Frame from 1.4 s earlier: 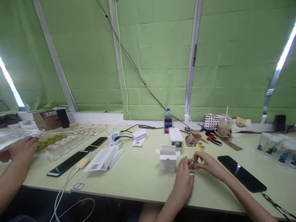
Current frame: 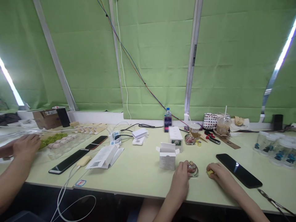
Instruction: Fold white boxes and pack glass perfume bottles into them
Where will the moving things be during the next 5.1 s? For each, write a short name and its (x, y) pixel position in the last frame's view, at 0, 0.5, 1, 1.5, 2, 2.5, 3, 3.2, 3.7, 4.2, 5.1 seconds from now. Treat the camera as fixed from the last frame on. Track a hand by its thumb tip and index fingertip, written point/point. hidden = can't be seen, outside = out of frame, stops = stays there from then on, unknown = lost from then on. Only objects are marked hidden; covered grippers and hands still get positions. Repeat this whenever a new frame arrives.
gold perfume cap: (210, 173) (216, 167) (216, 167) (216, 168) (217, 169) (217, 169) (217, 169) (217, 169) (211, 163) (206, 158) (192, 161)
small gold spray nozzle: hidden (208, 175) (207, 174) (191, 161) (190, 161) (191, 162) (191, 162) (191, 162) (191, 162) (191, 162) hidden
right hand: (211, 174)/(208, 174) (215, 167)/(211, 161) (206, 173)/(205, 175) (194, 160)/(191, 159) (193, 162)/(190, 162) (193, 163)/(189, 162) (192, 162)/(189, 164) (193, 162)/(189, 162) (207, 159)/(204, 156) (209, 158)/(206, 156) (196, 159)/(188, 159)

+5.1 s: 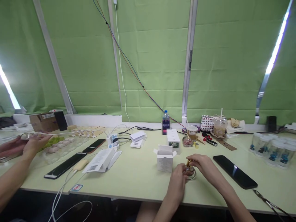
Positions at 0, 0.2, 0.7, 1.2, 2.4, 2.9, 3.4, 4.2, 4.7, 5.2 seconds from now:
left hand: (184, 180)/(188, 168) (184, 180)/(188, 168) (184, 179)/(189, 169) (192, 181)/(190, 171) (183, 173)/(187, 167) (183, 173)/(187, 165) (184, 174)/(187, 166) (192, 179)/(192, 179) (192, 183)/(188, 165) (188, 182)/(186, 161)
right hand: (193, 162)/(186, 162) (193, 162)/(185, 162) (193, 164)/(189, 166) (192, 164)/(189, 164) (193, 163)/(187, 160) (192, 161)/(190, 162) (192, 160)/(191, 162) (192, 166)/(187, 165) (195, 164)/(188, 165) (196, 168)/(186, 165)

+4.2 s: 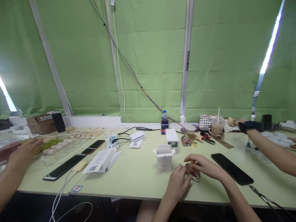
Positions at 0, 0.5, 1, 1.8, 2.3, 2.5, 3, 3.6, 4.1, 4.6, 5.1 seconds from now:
white perfume box: (164, 160) (164, 160) (164, 160) (164, 160) (165, 158) (169, 160) (181, 174) (182, 175) (181, 173) (181, 170) (180, 169)
glass perfume bottle with pink petals: (193, 172) (192, 172) (190, 172) (190, 173) (188, 154) (190, 152) (180, 160) (179, 163) (181, 167) (182, 168) hidden
gold perfume cap: (193, 162) (192, 163) (190, 164) (190, 164) (197, 150) (199, 148) (189, 154) (185, 159) (185, 166) (185, 169) (183, 166)
left hand: (191, 177)/(190, 177) (190, 180)/(186, 163) (187, 180)/(184, 160) (180, 173)/(181, 165) (164, 153)/(165, 153) (170, 161)/(171, 161) (180, 170)/(185, 161) (180, 175)/(175, 164) (182, 175)/(178, 164) (183, 173)/(180, 165) (183, 173)/(179, 168)
right hand: (190, 164)/(185, 164) (193, 162)/(186, 163) (194, 166)/(185, 163) (196, 172)/(187, 166) (196, 152)/(193, 143) (197, 150)/(195, 141) (189, 158)/(185, 150) (187, 164)/(180, 157) (184, 171)/(180, 166) (180, 172)/(182, 173) (181, 173)/(183, 175)

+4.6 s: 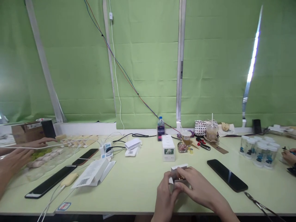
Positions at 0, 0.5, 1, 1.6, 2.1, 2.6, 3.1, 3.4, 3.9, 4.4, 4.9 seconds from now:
gold perfume cap: (181, 179) (180, 176) (178, 174) (177, 174) (176, 172) (176, 172) (176, 173) (176, 173) (176, 172) hidden hidden
left hand: (180, 184)/(176, 175) (180, 184)/(176, 178) (174, 183)/(169, 172) (171, 183)/(160, 170) (171, 182)/(163, 172) (171, 182)/(167, 173) (171, 182)/(170, 174) (171, 182)/(169, 168) (171, 182)/(167, 171) stops
right hand: (177, 182)/(179, 184) (178, 183)/(180, 186) (183, 177)/(176, 172) (185, 186)/(178, 178) (184, 173)/(179, 178) (186, 173)/(189, 176) (185, 173)/(185, 178) (183, 171)/(178, 173) (181, 172)/(183, 174) (182, 168)/(179, 168) (181, 167)/(178, 169)

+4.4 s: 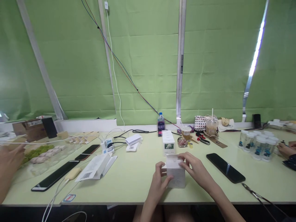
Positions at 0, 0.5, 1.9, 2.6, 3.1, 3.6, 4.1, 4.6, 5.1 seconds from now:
left hand: (171, 175)/(165, 166) (171, 174)/(166, 165) (170, 175)/(163, 162) (170, 175)/(171, 167) (171, 175)/(167, 165) (170, 176)/(165, 165) (170, 171)/(169, 166) (170, 167)/(167, 170) (168, 165)/(167, 170)
right hand: (181, 162)/(178, 162) (180, 161)/(177, 162) (182, 163)/(182, 151) (181, 165)/(176, 160) (180, 169)/(174, 165) (179, 165)/(172, 163) stops

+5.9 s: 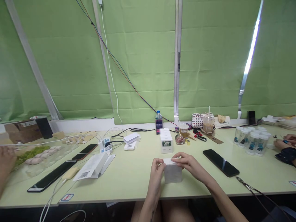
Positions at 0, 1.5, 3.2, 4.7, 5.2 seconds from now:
white perfume box: (173, 171) (174, 167) (168, 148) stops
left hand: (165, 163)/(163, 165) (175, 174)/(173, 161) (165, 154)/(161, 140) (133, 148)/(132, 143) (131, 152)/(134, 149)
right hand: (176, 163)/(169, 161) (181, 165)/(173, 159) (170, 155)/(172, 149) (174, 149)/(173, 143) (171, 151)/(170, 145)

